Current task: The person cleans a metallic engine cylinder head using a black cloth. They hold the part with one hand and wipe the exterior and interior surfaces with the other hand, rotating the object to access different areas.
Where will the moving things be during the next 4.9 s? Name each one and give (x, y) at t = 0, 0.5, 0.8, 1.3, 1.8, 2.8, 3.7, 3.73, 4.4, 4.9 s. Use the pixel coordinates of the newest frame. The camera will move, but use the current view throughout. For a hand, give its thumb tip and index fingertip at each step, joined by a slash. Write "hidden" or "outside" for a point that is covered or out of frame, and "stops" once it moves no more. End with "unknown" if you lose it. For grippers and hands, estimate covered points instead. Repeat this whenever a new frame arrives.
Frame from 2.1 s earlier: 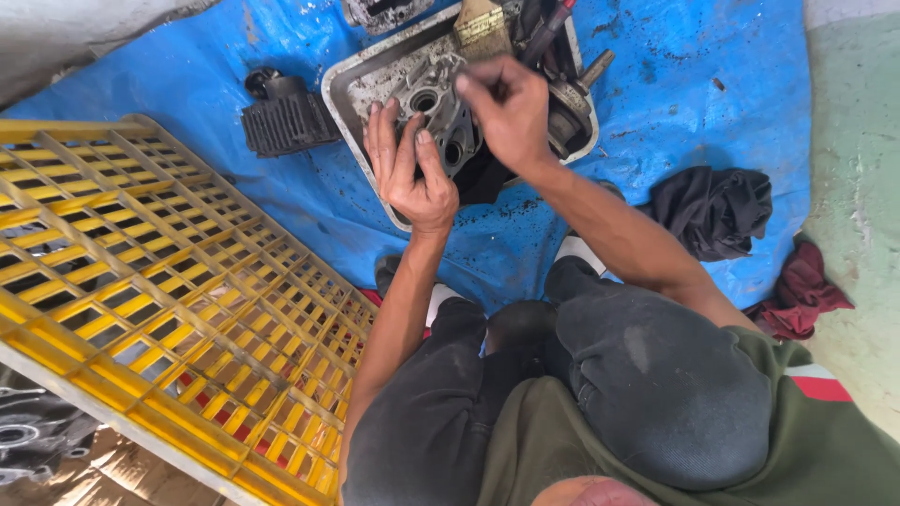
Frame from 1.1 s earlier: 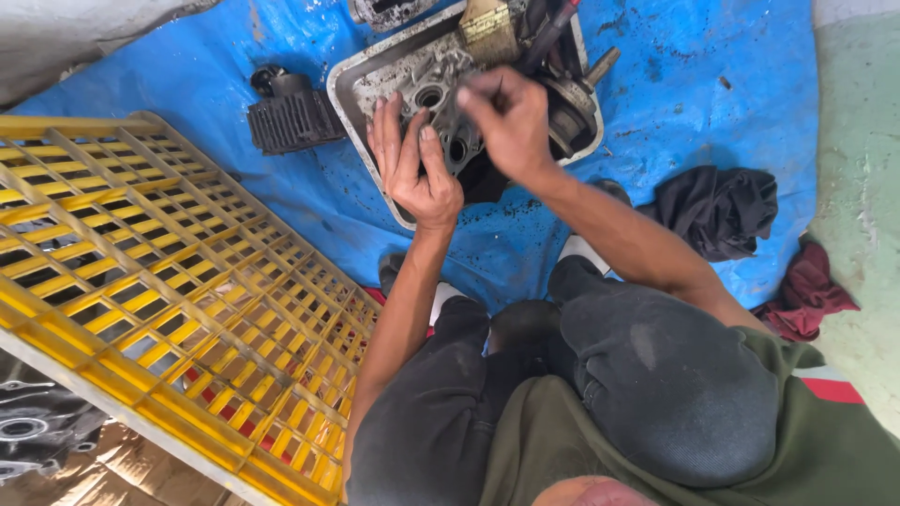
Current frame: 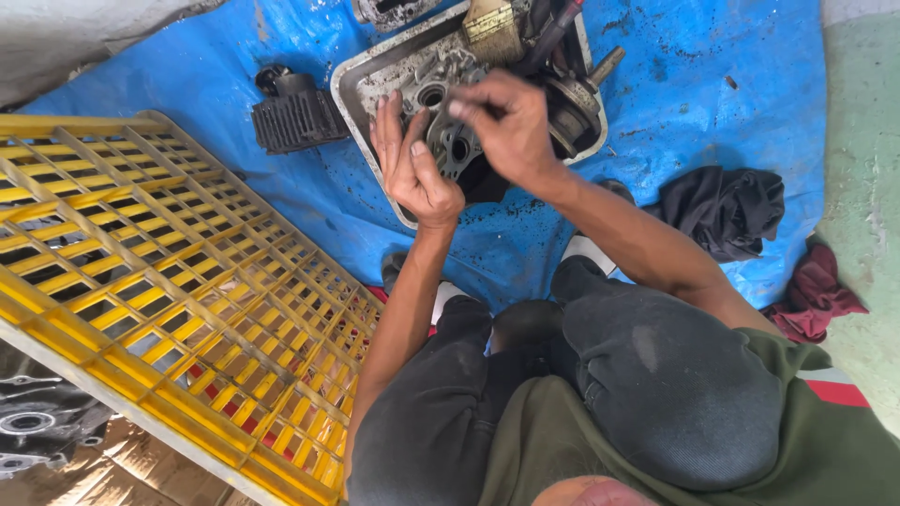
metal engine cylinder head: (443, 112) (443, 115) (444, 115) (442, 114) (440, 117) (437, 124) (433, 139) (433, 136) (442, 131) (446, 134)
small dark piece of sandpaper: (464, 93) (465, 91) (465, 90) hidden hidden (467, 50) (434, 58) (436, 52) (485, 125) (478, 126)
left hand: (417, 147)/(426, 111) (414, 156)/(426, 113) (415, 157)/(427, 115) (415, 158)/(427, 117) (416, 163)/(427, 121) (464, 160)/(444, 143) (432, 166)/(404, 124) (438, 162)/(411, 118) (444, 163)/(401, 96) (454, 165)/(420, 106)
right hand: (454, 108)/(455, 93) (457, 110)/(458, 99) (460, 110)/(463, 104) (456, 113)/(463, 109) (459, 116)/(464, 115) (472, 50)/(475, 43) (435, 56)/(440, 47) (437, 54)/(442, 46) (490, 126)/(484, 112) (482, 136)/(480, 126)

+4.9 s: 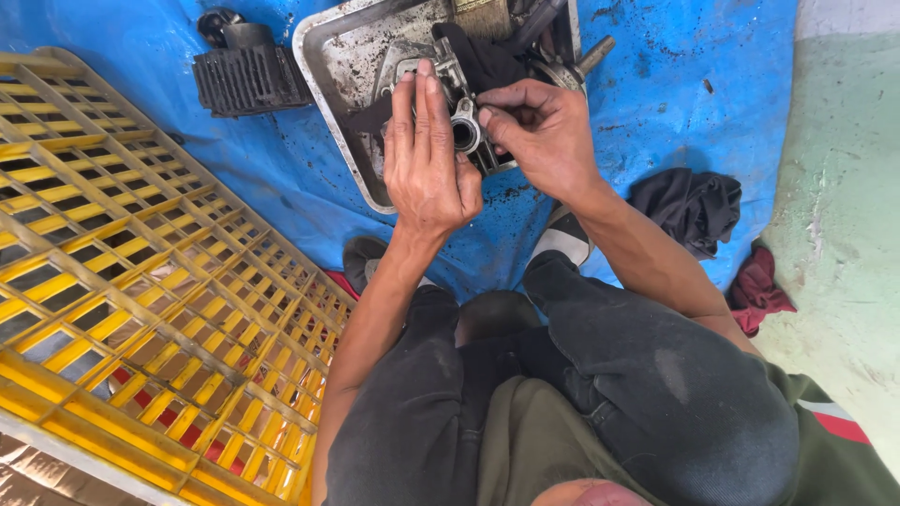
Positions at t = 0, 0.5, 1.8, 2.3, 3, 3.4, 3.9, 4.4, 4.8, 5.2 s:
small dark piece of sandpaper: (481, 108) (485, 106) (486, 100) (484, 102) (482, 101) (480, 101) (481, 105) (485, 101) (481, 90) (482, 86)
left hand: (454, 151)/(425, 80) (461, 147)/(437, 75) (479, 147)/(432, 58) stops
right hand: (485, 120)/(483, 108) (492, 112)/(487, 98) (489, 107)/(489, 93) (489, 106)/(487, 94) (490, 108)/(485, 96) (491, 109)/(483, 94) (490, 110)/(484, 92) (487, 103)/(486, 90) stops

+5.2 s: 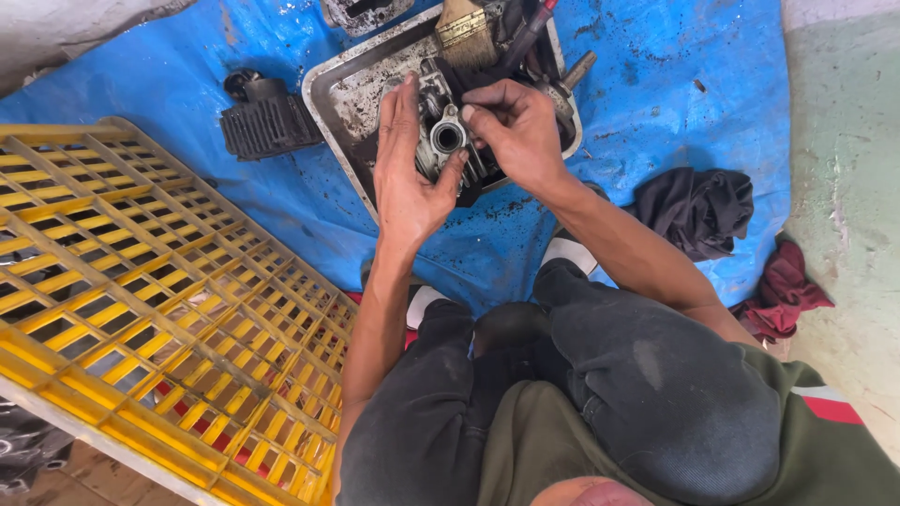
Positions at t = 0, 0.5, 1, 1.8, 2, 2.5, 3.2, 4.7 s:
left hand: (459, 159)/(409, 80) (460, 160)/(411, 83) (459, 159)/(411, 82) (457, 161)/(410, 85) (458, 161)/(411, 85) (458, 161)/(415, 85) (459, 164)/(447, 111) (458, 165)/(448, 112)

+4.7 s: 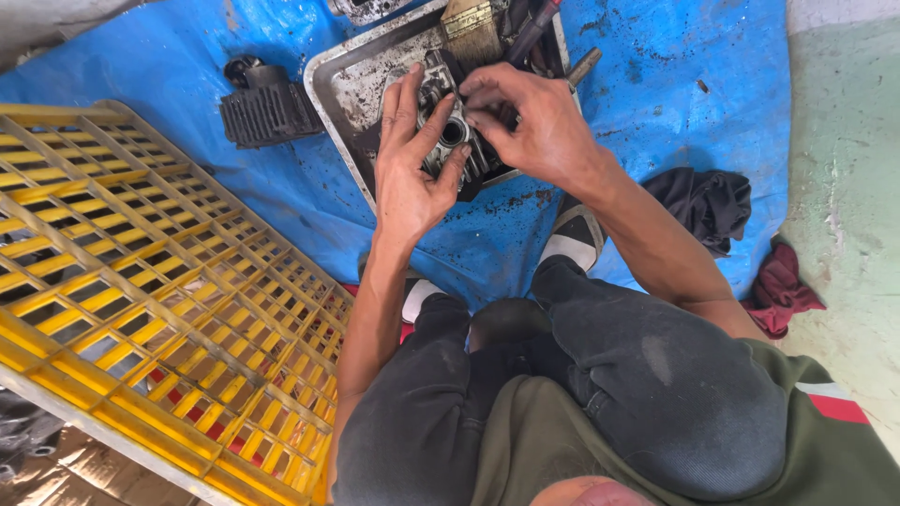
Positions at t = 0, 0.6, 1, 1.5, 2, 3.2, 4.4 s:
small dark piece of sandpaper: (467, 110) (470, 114) (472, 118) (474, 132) (474, 124) (473, 116) (476, 107)
right hand: (471, 117)/(469, 85) (475, 119)/(477, 102) (479, 125)/(479, 111) (478, 128)/(481, 114) (479, 128)/(482, 116) (479, 126)/(482, 116) (479, 113)/(475, 93)

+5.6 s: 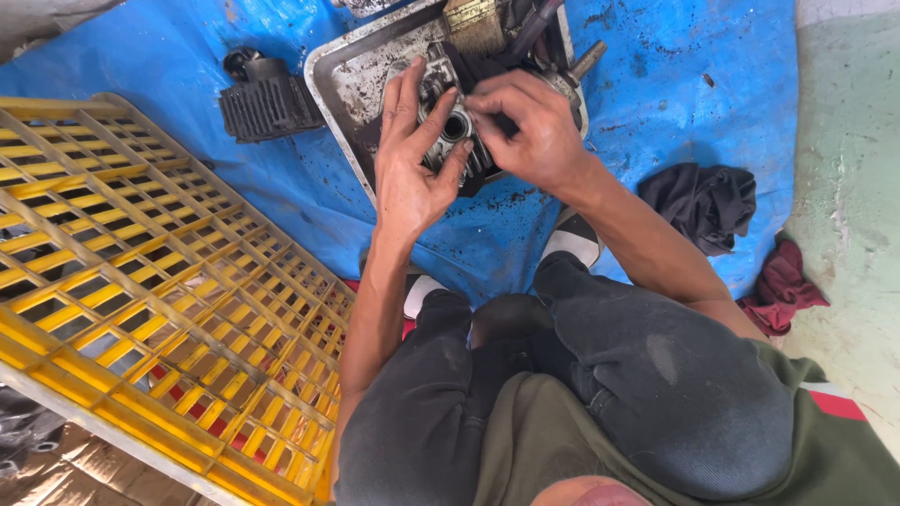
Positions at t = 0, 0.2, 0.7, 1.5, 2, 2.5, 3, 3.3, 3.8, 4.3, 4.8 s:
black cleaning cloth: (481, 67) (481, 67) (481, 67) (481, 67) (481, 67) (481, 67) (481, 67) (481, 67) (482, 95) (463, 93) (463, 99)
small dark piece of sandpaper: (471, 110) (471, 114) (467, 110) (476, 136) (501, 27) (509, 20) (490, 34) stops
left hand: (465, 149)/(454, 93) (465, 150)/(454, 95) (465, 151)/(455, 97) (463, 149)/(453, 96) (465, 155)/(455, 104) (464, 156)/(455, 105) (466, 155)/(457, 105) (463, 156)/(452, 103) (464, 155)/(452, 102) (463, 156)/(436, 86) (461, 155)/(417, 76)
right hand: (475, 116)/(477, 105) (475, 118)/(476, 107) (475, 120)/(473, 107) (484, 132)/(483, 122) (506, 27)/(503, 10) (510, 25)/(510, 2) (526, 48)/(523, 25) (520, 144)/(518, 114) (507, 129)/(510, 119) (487, 152)/(461, 126) (494, 160)/(451, 122)

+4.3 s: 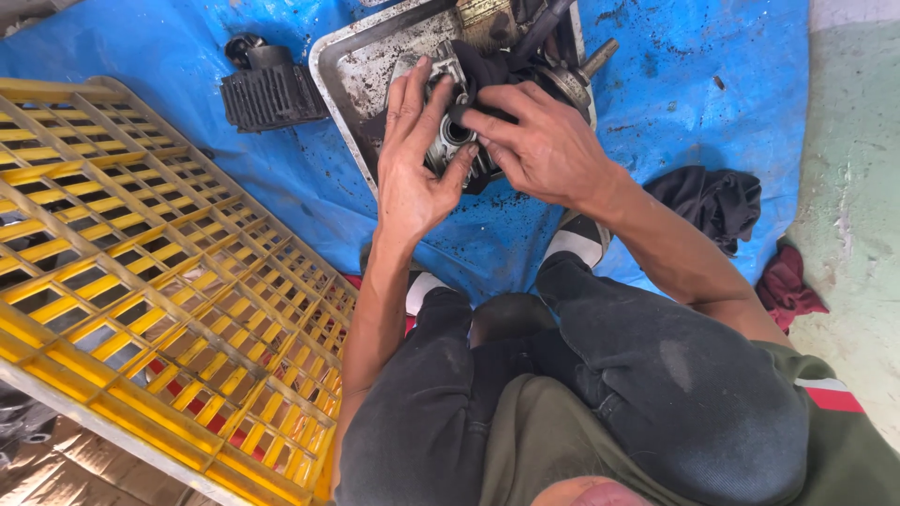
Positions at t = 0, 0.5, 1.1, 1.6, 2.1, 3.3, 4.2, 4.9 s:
black cleaning cloth: (489, 77) (488, 84) (492, 87) (497, 89) (486, 113) (478, 84) (460, 95) (462, 88)
left hand: (470, 150)/(444, 78) (468, 150)/(426, 66) (469, 150)/(428, 66) (467, 149)/(426, 65) (464, 153)/(425, 67) (461, 153)/(417, 64) (450, 169)/(413, 67) (424, 138)/(418, 68)
right hand: (494, 147)/(469, 119) (500, 155)/(458, 115) (509, 161)/(475, 121) (506, 163)/(479, 108) (502, 119)/(451, 87) (505, 152)/(454, 122) (494, 156)/(446, 137) (496, 156)/(451, 135)

